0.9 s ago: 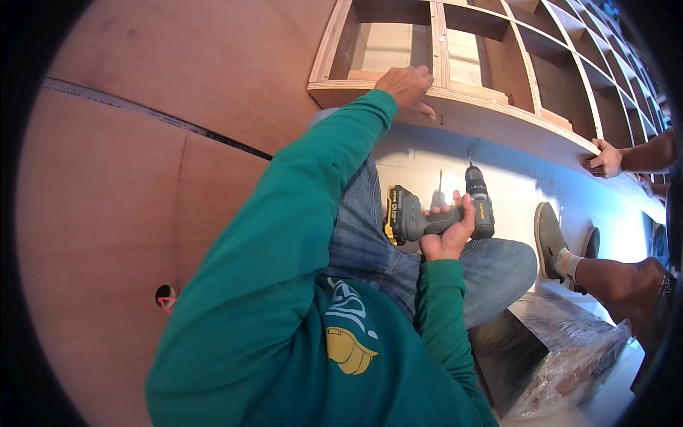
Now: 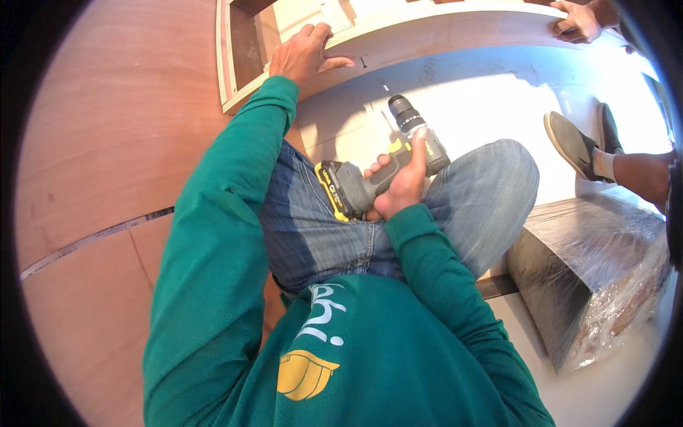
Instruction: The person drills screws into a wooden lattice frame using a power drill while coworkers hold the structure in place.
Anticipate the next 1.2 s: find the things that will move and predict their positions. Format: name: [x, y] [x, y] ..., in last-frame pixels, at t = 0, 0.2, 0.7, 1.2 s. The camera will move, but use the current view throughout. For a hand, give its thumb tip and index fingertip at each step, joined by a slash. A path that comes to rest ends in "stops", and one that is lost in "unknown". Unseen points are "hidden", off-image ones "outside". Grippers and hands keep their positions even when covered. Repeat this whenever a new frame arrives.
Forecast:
gray and yellow cordless drill: [384, 174] [388, 173] [392, 186] [379, 178]
left hand: [352, 67]/[326, 35] [349, 65]/[321, 36] [383, 85]/[387, 96] [383, 83]/[386, 90]
right hand: [426, 132]/[392, 138] [428, 135]/[394, 140] [438, 142]/[400, 149] [397, 146]/[384, 148]

